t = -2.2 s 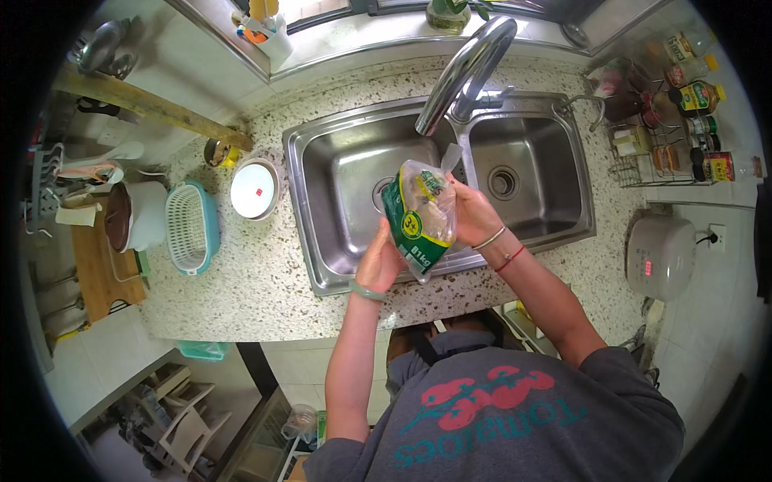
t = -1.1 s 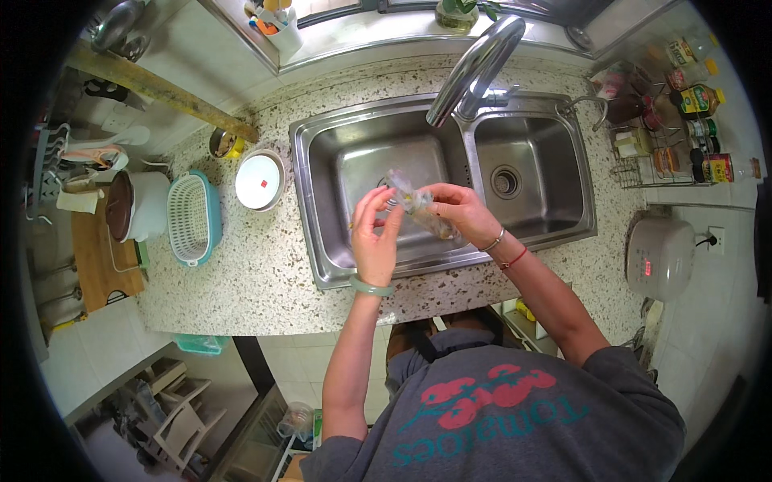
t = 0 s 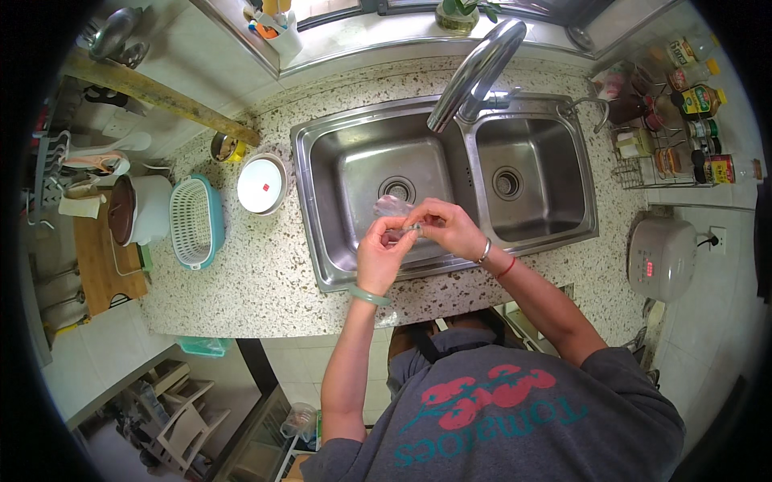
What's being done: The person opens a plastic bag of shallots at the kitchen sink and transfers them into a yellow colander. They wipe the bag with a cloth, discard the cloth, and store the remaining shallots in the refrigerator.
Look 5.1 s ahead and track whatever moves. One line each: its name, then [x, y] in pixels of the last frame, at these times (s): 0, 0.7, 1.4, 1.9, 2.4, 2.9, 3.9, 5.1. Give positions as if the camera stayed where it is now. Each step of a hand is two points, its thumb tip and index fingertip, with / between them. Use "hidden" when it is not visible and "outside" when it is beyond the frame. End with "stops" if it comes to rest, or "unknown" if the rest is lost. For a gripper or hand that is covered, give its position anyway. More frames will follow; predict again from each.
left hand: [414, 231]/[407, 221] [413, 237]/[405, 228] [416, 242]/[407, 239] [406, 241]/[397, 242] [400, 241]/[391, 242] [400, 236]/[393, 235] [412, 240]/[401, 237] [400, 231]/[390, 220]

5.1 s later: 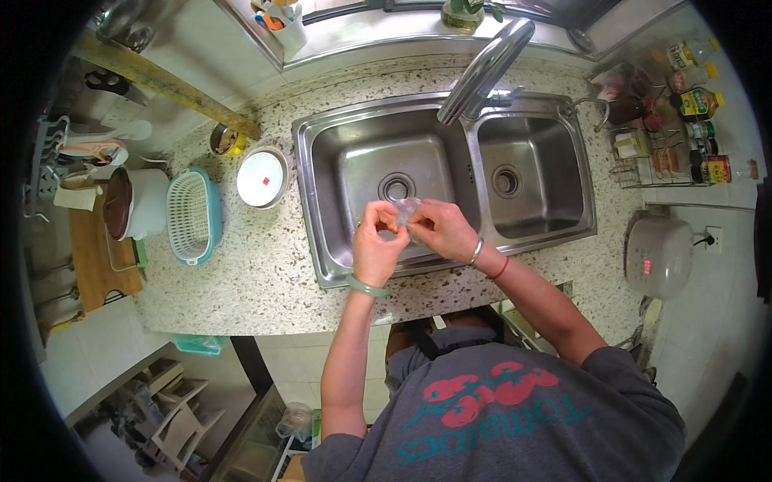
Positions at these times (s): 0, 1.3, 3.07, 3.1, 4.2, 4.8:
green and clear plastic bag of shallots: [407, 217] [396, 223] [408, 225] [408, 225] [403, 249] [406, 252]
left hand: [403, 226]/[394, 214] [371, 217]/[364, 194] [398, 226]/[399, 216] [398, 226]/[398, 217] [403, 245]/[403, 236] [402, 248]/[402, 240]
right hand: [413, 226]/[422, 225] [402, 220]/[405, 218] [428, 213]/[428, 204] [429, 213]/[429, 204] [416, 246]/[421, 238] [420, 257]/[427, 250]

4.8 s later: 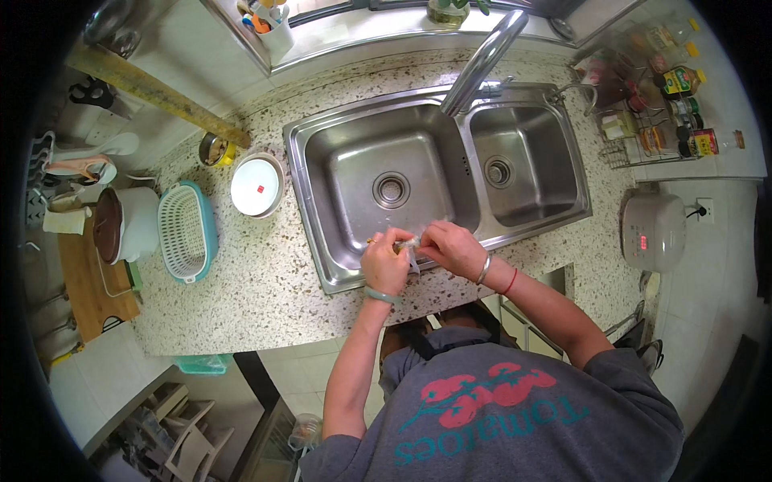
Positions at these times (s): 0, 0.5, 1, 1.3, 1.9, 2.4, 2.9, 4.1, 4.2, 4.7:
green and clear plastic bag of shallots: [409, 249] [388, 240] [379, 239] [377, 240] [366, 230] [366, 230] hidden hidden hidden hidden
thin bag tie: [417, 243] [431, 210] [414, 225] [397, 231] [373, 255] [307, 336] [239, 387] hidden hidden hidden
left hand: [404, 246]/[404, 238] [386, 236]/[391, 230] [369, 257]/[378, 252] [367, 255]/[374, 245] [372, 264]/[374, 262] [306, 348]/[306, 339] [255, 413]/[254, 396] [243, 445]/[244, 442] [261, 459]/[260, 453] outside/[347, 477]
right hand: [424, 253]/[431, 245] [447, 193]/[446, 200] [428, 204]/[425, 213] [405, 216]/[401, 221] [370, 243]/[374, 247] [303, 330]/[309, 327] [233, 384]/[239, 383] [250, 435]/[249, 434] [263, 451]/[264, 449] outside/[333, 480]

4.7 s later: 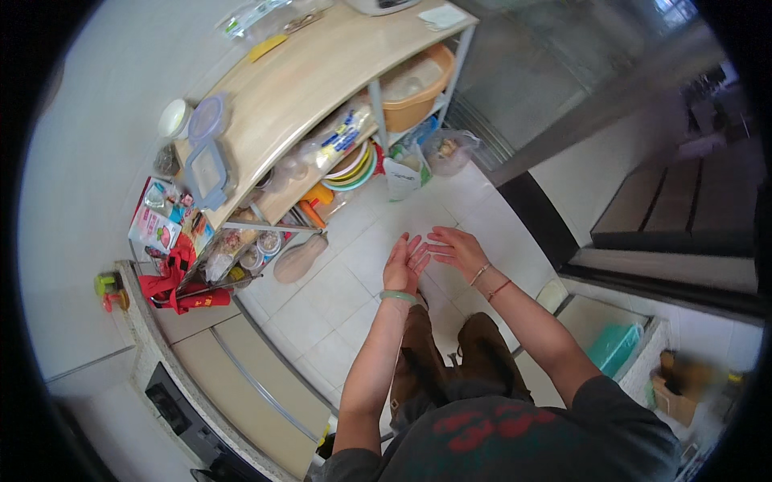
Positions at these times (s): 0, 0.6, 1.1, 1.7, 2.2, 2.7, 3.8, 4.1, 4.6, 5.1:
yellow colander: [351, 170] [351, 170] [358, 172] [365, 173] [345, 196] [354, 252] outside outside outside outside
left hand: [401, 239]/[406, 234] [350, 214]/[356, 211] [346, 181]/[350, 180] [347, 178]/[347, 180] [348, 215]/[348, 221] [367, 281]/[369, 284] outside outside outside outside/[481, 479]
right hand: [444, 228]/[434, 230] [370, 173]/[373, 179] [363, 156]/[363, 164] [370, 149]/[367, 150] [370, 149]/[368, 153] [359, 173]/[363, 185] outside/[382, 480] outside outside outside

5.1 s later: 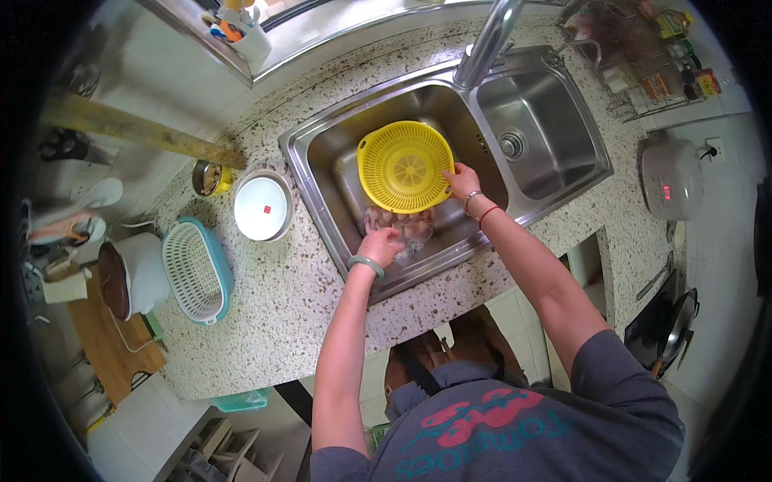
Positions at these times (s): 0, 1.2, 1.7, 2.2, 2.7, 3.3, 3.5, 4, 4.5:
green and clear plastic bag of shallots: [402, 229] [414, 240] [429, 201] [418, 193] [421, 188] [417, 186] [413, 183] [423, 183] [420, 194]
left hand: [402, 244]/[394, 234] [407, 232]/[402, 234] [362, 189]/[385, 187] [413, 209]/[405, 202] [424, 215]/[417, 208] [415, 219]/[413, 211] [424, 208]/[432, 204] [400, 206]/[411, 209] [398, 201]/[430, 188]
right hand: [442, 171]/[443, 167] [441, 242]/[418, 228] [448, 201]/[447, 205] [428, 177]/[433, 174] [429, 168]/[425, 140] [430, 161]/[412, 141] [427, 160]/[410, 145] [435, 179]/[405, 167] [456, 219]/[417, 207]

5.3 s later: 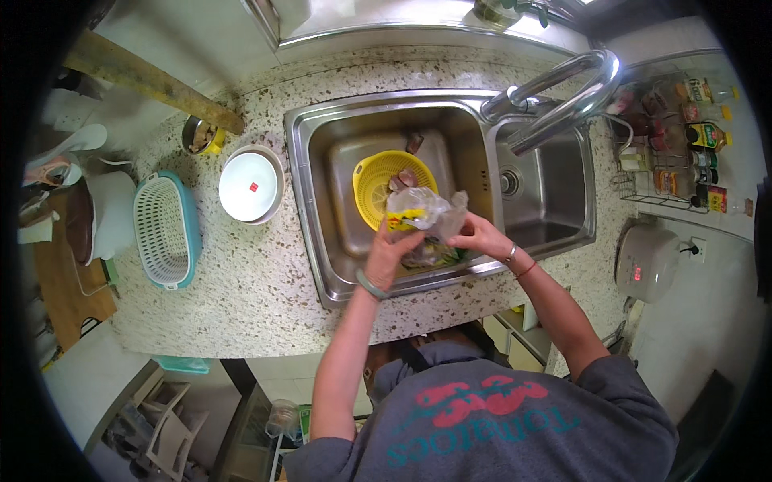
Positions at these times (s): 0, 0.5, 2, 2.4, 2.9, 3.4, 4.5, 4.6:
green and clear plastic bag of shallots: [426, 223] [466, 241] [421, 275] [392, 247] [433, 236] [428, 238] [406, 231] [407, 231]
left hand: [421, 236]/[412, 209] [463, 255]/[450, 231] [425, 302]/[418, 277] [380, 253]/[379, 240] [412, 230]/[413, 224] [415, 229]/[405, 223] [403, 236]/[393, 218] [403, 236]/[394, 220]
right hand: [451, 238]/[447, 225] [486, 246]/[472, 229] [382, 242]/[384, 232] [428, 202]/[409, 213] [443, 213]/[443, 212] [436, 224]/[438, 217] [430, 200]/[425, 191] [430, 201]/[426, 197]

